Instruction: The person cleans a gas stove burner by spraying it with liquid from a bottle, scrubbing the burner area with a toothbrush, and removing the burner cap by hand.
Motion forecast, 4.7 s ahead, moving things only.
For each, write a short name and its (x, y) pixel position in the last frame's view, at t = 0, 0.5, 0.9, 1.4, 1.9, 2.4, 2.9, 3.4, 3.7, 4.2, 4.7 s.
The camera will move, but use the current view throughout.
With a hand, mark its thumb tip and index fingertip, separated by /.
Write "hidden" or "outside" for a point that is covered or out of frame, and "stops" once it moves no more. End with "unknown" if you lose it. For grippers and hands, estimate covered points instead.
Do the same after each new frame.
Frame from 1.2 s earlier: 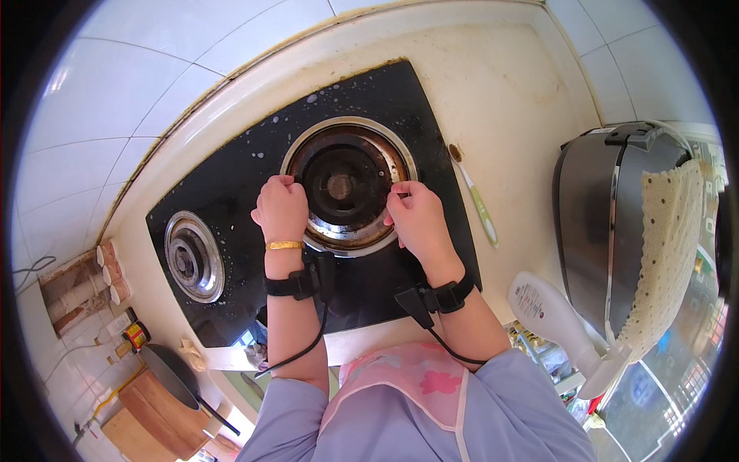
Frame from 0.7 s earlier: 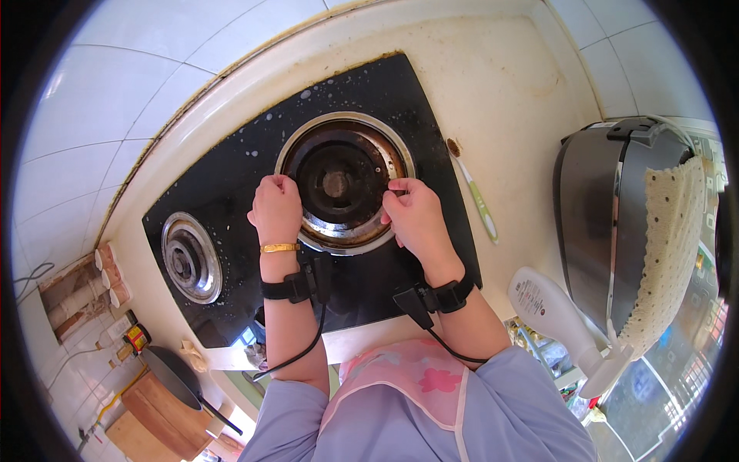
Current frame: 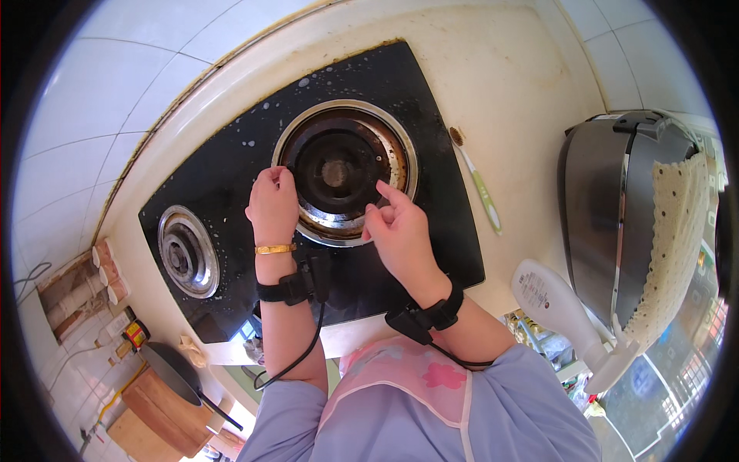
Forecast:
burnt brown metal burner ring: (336, 173) (336, 173) (336, 172) (337, 173) (338, 172) (337, 173) (339, 173) (339, 173) (341, 173) (338, 177) (340, 200)
right hand: (367, 208)/(374, 188) (355, 221)/(373, 187) (360, 217)/(375, 187) (385, 176)/(397, 172) (383, 175)/(397, 171) (382, 177)/(397, 174) (402, 173)/(404, 156) (388, 178)/(389, 150) (382, 186)/(388, 148) (389, 189)/(384, 155) (416, 182)/(394, 172)

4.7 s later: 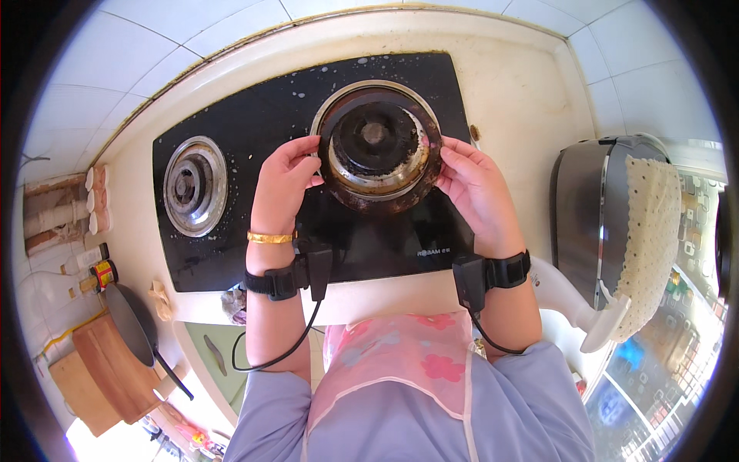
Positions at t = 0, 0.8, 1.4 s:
burnt brown metal burner ring: (379, 150) (382, 126) (366, 142)
left hand: (316, 157)/(321, 138) (351, 161)/(341, 147) (331, 172)/(338, 168)
right hand: (446, 146)/(430, 137) (420, 182)/(420, 157) (396, 207)/(388, 187)

